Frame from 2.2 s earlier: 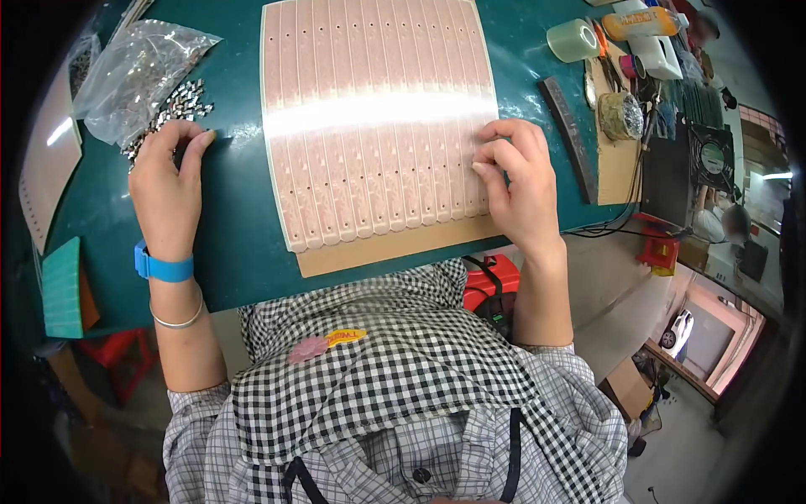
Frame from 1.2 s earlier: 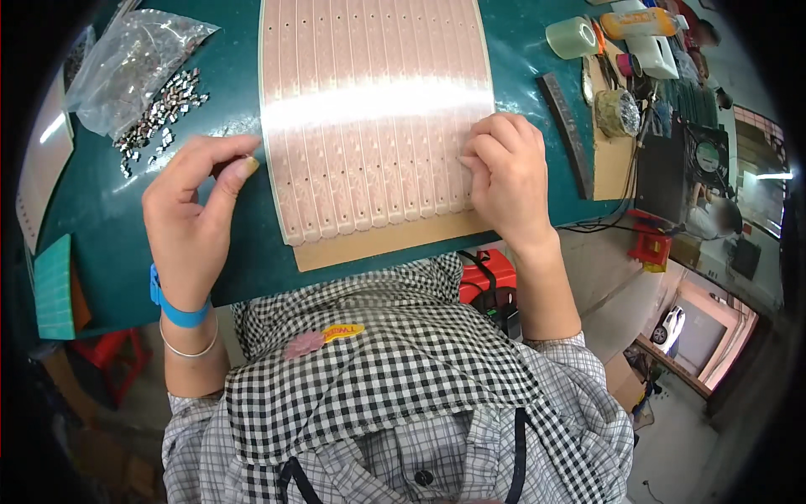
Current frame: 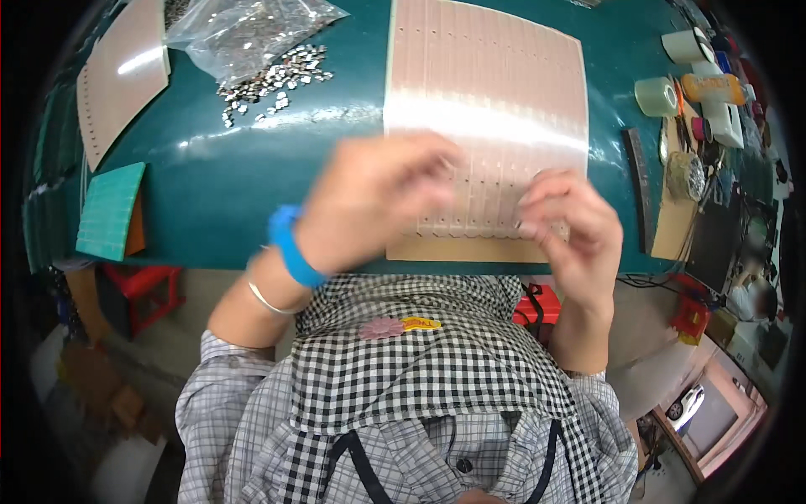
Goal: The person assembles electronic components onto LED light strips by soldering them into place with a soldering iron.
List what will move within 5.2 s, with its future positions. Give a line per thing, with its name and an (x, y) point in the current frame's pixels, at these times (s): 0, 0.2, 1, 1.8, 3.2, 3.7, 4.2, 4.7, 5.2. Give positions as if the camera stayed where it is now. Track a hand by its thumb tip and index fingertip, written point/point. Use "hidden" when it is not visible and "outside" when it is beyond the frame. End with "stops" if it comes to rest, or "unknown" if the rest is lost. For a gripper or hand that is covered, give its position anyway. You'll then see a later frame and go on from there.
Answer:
small metal electronic component: (520, 224) (549, 190) (537, 189) hidden hidden hidden hidden hidden hidden
small metal electronic component: hidden hidden hidden (466, 216) (535, 187) (534, 187) (529, 186) hidden hidden
small metal electronic component: hidden hidden hidden hidden (319, 86) (320, 86) (333, 88) (458, 216) (502, 222)
left hand: (437, 184)/(447, 150) (321, 71)/(319, 59) (310, 75)/(303, 66) (453, 215)/(461, 198) (313, 88)/(303, 80) (313, 87)/(307, 80) (324, 94)/(324, 79) (443, 220)/(450, 199) (452, 223)/(459, 200)
right hand: (526, 224)/(531, 216) (560, 193)/(564, 188) (550, 190)/(551, 186) (508, 226)/(521, 215) (545, 189)/(551, 183) (545, 190)/(547, 183) (540, 187)/(542, 185) (514, 225)/(527, 211) (501, 219)/(514, 215)

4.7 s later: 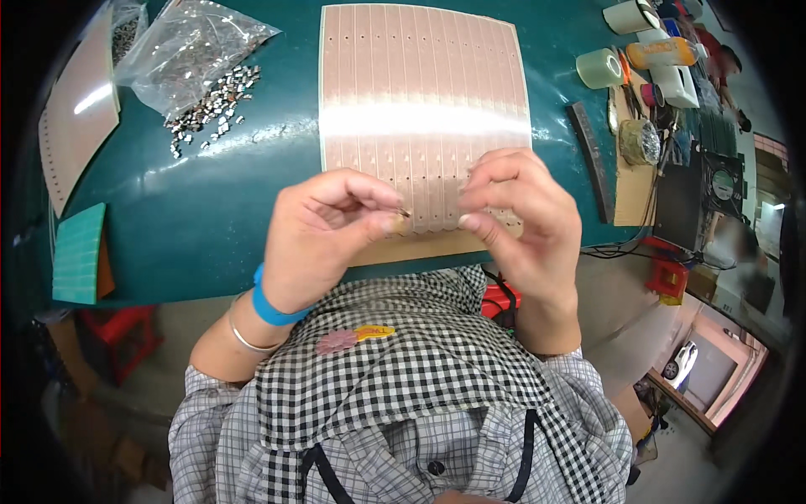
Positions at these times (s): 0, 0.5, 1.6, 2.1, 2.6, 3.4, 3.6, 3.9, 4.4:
small metal electronic component: (404, 214) (448, 213) (470, 174) (462, 175) hidden hidden hidden hidden hidden
small metal electronic component: hidden hidden (255, 115) (256, 112) (384, 233) (454, 176) (455, 176) (450, 176) (448, 177)
left hand: (390, 220)/(394, 198) (399, 221)/(402, 199) (245, 119)/(242, 107) (243, 118)/(248, 104) (378, 233)/(389, 194) (218, 138)/(211, 122) (230, 137)/(225, 128) (230, 138)/(226, 129) (226, 131)/(225, 128)
right hand: (462, 215)/(471, 199) (448, 211)/(458, 205) (482, 174)/(484, 169) (471, 172)/(474, 172) (458, 220)/(464, 203) (467, 177)/(468, 169) (468, 178)/(469, 169) (465, 176)/(465, 172) (463, 175)/(463, 173)

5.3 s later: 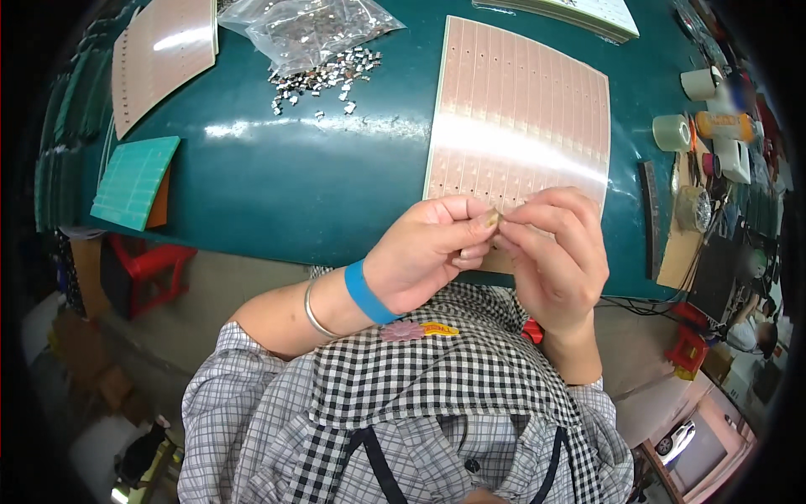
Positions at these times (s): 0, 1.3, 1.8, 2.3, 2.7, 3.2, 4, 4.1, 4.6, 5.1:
small metal electronic component: (499, 217) (521, 200) (516, 197) (523, 199) hidden hidden hidden hidden hidden hidden
small metal electronic component: hidden (366, 103) (360, 86) (402, 156) (486, 233) (523, 197) (510, 197) (508, 196) (506, 197) hidden
small metal electronic component: hidden hidden hidden hidden hidden hidden (368, 113) (368, 113) (370, 116) (469, 230)
left hand: (490, 214)/(499, 226) (355, 101)/(353, 95) (349, 88)/(354, 81) (393, 152)/(408, 146) (475, 224)/(472, 192) (368, 112)/(364, 94) (360, 111)/(352, 105) (360, 111)/(353, 104) (361, 115)/(355, 109) (459, 229)/(461, 212)
right hand: (508, 242)/(515, 226) (533, 200)/(533, 199) (531, 201)/(525, 201) (549, 203)/(555, 190) (485, 241)/(495, 227) (530, 204)/(532, 199) (523, 200)/(522, 197) (523, 200)/(522, 198) (522, 199)/(522, 190) (484, 236)/(496, 221)

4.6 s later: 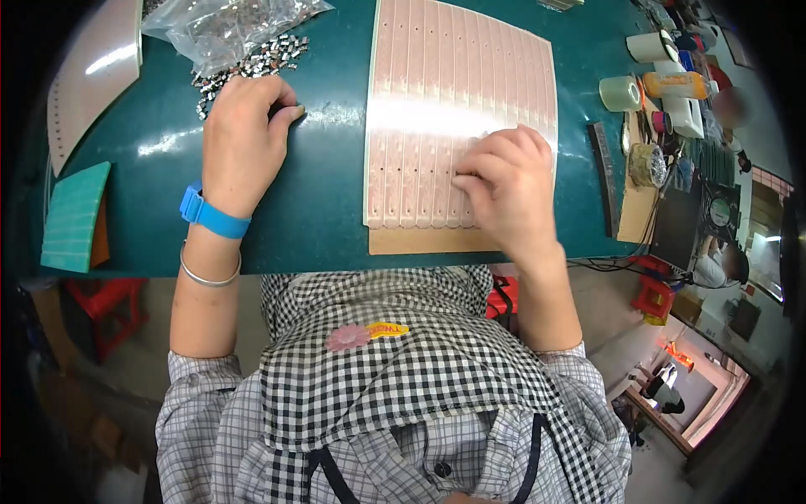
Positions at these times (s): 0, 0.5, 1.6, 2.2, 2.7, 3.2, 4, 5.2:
small metal electronic component: (301, 107) (420, 215) (451, 171) stops
small metal electronic component: hidden hidden (297, 109) (299, 107) (313, 119) (423, 239) (442, 229) (433, 171)
left hand: (292, 107)/(285, 101) (411, 216)/(411, 196) (287, 109)/(276, 105) (292, 109)/(281, 104) (300, 122)/(303, 109) (415, 241)/(422, 225) (394, 211)/(396, 181) (254, 110)/(249, 109)
right hand: (472, 174)/(472, 164) (439, 219)/(450, 202) (462, 172)/(463, 167) (462, 173)/(460, 166) (460, 171)/(458, 168) (431, 250)/(438, 233) (443, 243)/(450, 229) (455, 174)/(453, 171)

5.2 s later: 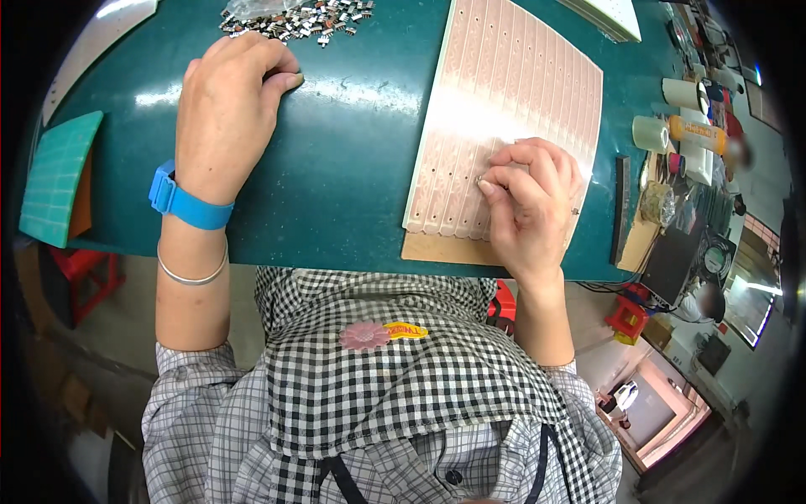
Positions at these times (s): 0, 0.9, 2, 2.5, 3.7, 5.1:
small metal electronic component: (301, 74) (372, 118) (470, 182) (464, 174) hidden hidden
small metal electronic component: hidden hidden (306, 57) (320, 60) (446, 201) (449, 170)
left hand: (290, 71)/(284, 68) (359, 119)/(357, 110) (293, 62)/(288, 47) (308, 62)/(304, 56) (438, 198)/(442, 199) (307, 75)/(300, 66)
right hand: (495, 185)/(496, 182) (515, 184)/(527, 176) (477, 186)/(484, 181) (473, 177)/(479, 172) (461, 220)/(480, 205) (465, 174)/(466, 169)

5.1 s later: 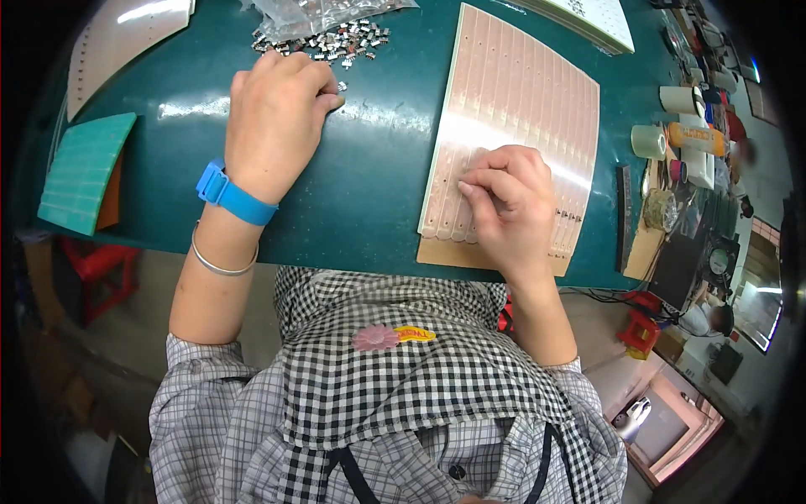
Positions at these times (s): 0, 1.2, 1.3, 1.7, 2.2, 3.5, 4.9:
small metal electronic component: hidden (343, 97) (341, 96) (367, 114) (454, 217) (454, 182) (439, 179)
left hand: (332, 94)/(326, 86) (330, 96)/(328, 88) (331, 95)/(330, 89) (346, 119)/(357, 110) (447, 208)/(452, 183) (420, 236)/(423, 217) (416, 182)/(422, 167)
right hand: (474, 185)/(474, 181) (473, 184)/(471, 185) (471, 183)/(469, 184) (477, 187)/(476, 177) (459, 227)/(464, 205) (463, 186)/(466, 181) (587, 229)/(593, 228)

